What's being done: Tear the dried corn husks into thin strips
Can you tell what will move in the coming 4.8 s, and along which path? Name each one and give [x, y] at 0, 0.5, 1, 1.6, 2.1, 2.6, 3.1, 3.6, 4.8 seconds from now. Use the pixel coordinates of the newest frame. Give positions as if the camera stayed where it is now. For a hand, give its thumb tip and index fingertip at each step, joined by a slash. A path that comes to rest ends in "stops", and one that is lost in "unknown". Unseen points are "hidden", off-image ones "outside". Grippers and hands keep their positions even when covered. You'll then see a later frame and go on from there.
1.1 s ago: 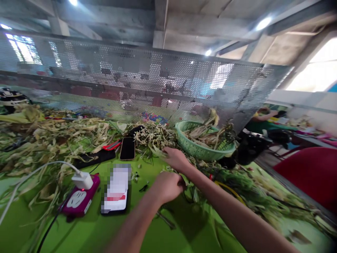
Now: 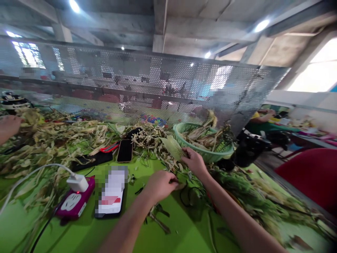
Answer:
pale green corn husk: [173, 147] [162, 155] [166, 149] stops
dried tan corn husk: hidden hidden hidden hidden [200, 138] [188, 145] [177, 156] stops
left hand: [177, 184]/[179, 183] [177, 184]/[178, 184] [174, 183]/[177, 183] [174, 179]/[176, 180] [176, 178]/[177, 179] [177, 164]/[178, 160] [176, 167]/[174, 167] [176, 167]/[171, 167] [179, 170]/[176, 169]
right hand: [183, 157]/[180, 151] [176, 166]/[171, 163] [178, 160]/[174, 159] [190, 133]/[187, 128] [201, 141]/[203, 142] [189, 156]/[188, 157] [176, 169]/[178, 167] [177, 170]/[179, 169] [177, 167]/[177, 166]

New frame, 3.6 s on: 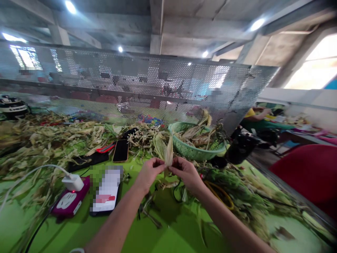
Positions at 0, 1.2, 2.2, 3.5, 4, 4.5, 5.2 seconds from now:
dried tan corn husk: [169, 154] [169, 155] [171, 156] [174, 160] [175, 163] [177, 160] [179, 160]
left hand: [168, 165]/[164, 165] [170, 168]/[169, 167] [168, 166]/[166, 167] [170, 167]/[166, 168] [172, 165]/[172, 165] [169, 166]/[169, 169] [170, 166]/[169, 170]
right hand: [169, 167]/[171, 167] [169, 165]/[170, 164] [169, 165]/[171, 168] [169, 164]/[169, 161] [174, 160]/[175, 159] [172, 162]/[172, 163] [174, 162]/[175, 162]

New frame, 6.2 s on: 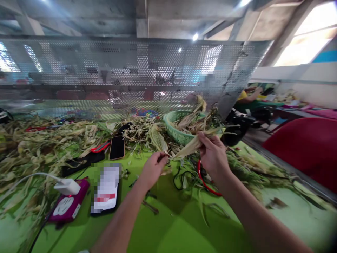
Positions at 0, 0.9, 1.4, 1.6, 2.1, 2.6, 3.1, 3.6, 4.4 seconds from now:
dried tan corn husk: [190, 148] [168, 166] [165, 182] [166, 181] [160, 165] [148, 148] [152, 150] [157, 151] [153, 151]
thin corn husk strip: hidden hidden hidden hidden [176, 167] [186, 151] hidden hidden hidden
left hand: [168, 158]/[170, 157] [167, 154]/[164, 155] [171, 157]/[168, 158] [165, 153]/[162, 155] [148, 145]/[145, 148] [130, 140]/[127, 145] [140, 141]/[137, 144] [148, 143]/[143, 149] [156, 149]/[155, 153]
right hand: [200, 134]/[203, 134] [167, 161]/[168, 158] [171, 155]/[172, 156] [171, 153]/[172, 155] [179, 146]/[180, 151] [196, 136]/[199, 137] [181, 146]/[181, 136] [170, 155]/[171, 156] [169, 160]/[165, 160]

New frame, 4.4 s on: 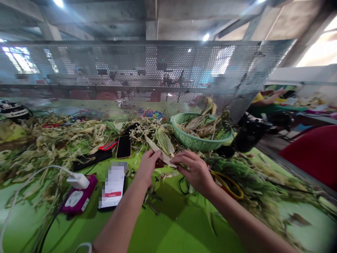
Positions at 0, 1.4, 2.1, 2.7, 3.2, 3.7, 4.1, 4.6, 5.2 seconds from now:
dried tan corn husk: [160, 153] [170, 152] [178, 153] [175, 151] [172, 149] [175, 153] [174, 158] [174, 158] [178, 158]
red and yellow scissors: [224, 183] [224, 183] [218, 187] [235, 181] [230, 184] [203, 190] [209, 188] [224, 186] [231, 189]
left hand: [163, 151]/[162, 155] [166, 151]/[162, 157] [172, 155]/[172, 157] [168, 154]/[168, 159] [165, 153]/[165, 160] [170, 155]/[169, 161] [172, 158]/[171, 164] [168, 158]/[174, 153] [173, 162]/[180, 155]
right hand: [176, 163]/[172, 163] [181, 157]/[182, 159] [204, 165]/[203, 166] [234, 186]/[229, 173] [227, 189]/[213, 165] [195, 188]/[187, 168] [196, 182]/[193, 174] [228, 184]/[218, 170] [183, 165]/[182, 167]

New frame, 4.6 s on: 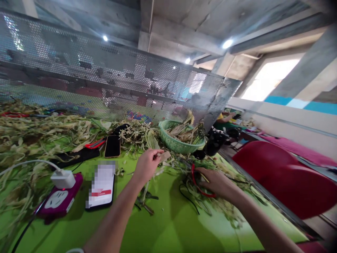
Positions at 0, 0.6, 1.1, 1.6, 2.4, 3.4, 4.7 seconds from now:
dried tan corn husk: [164, 156] [167, 156] [159, 151] [164, 150] stops
left hand: [160, 156]/[164, 152] [164, 159]/[170, 153] [166, 158]/[165, 161] [168, 160]/[165, 161] [171, 161]/[162, 161] [172, 162]/[164, 162] [170, 164]/[167, 160]
right hand: [201, 178]/[195, 168] [171, 162]/[171, 164] [168, 160]/[168, 162] [169, 159]/[169, 166] [167, 166]/[166, 166] stops

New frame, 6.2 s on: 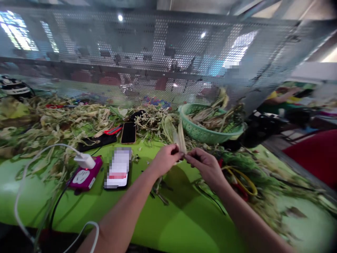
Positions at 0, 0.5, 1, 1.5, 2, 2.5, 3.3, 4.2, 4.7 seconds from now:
left hand: [187, 153]/[186, 155] [188, 153]/[181, 154] [191, 153]/[183, 158] [195, 158]/[187, 158] [190, 154]/[188, 157] [192, 156]/[187, 160] [188, 155]/[184, 158] [192, 154]/[185, 156] [194, 156]/[187, 160]

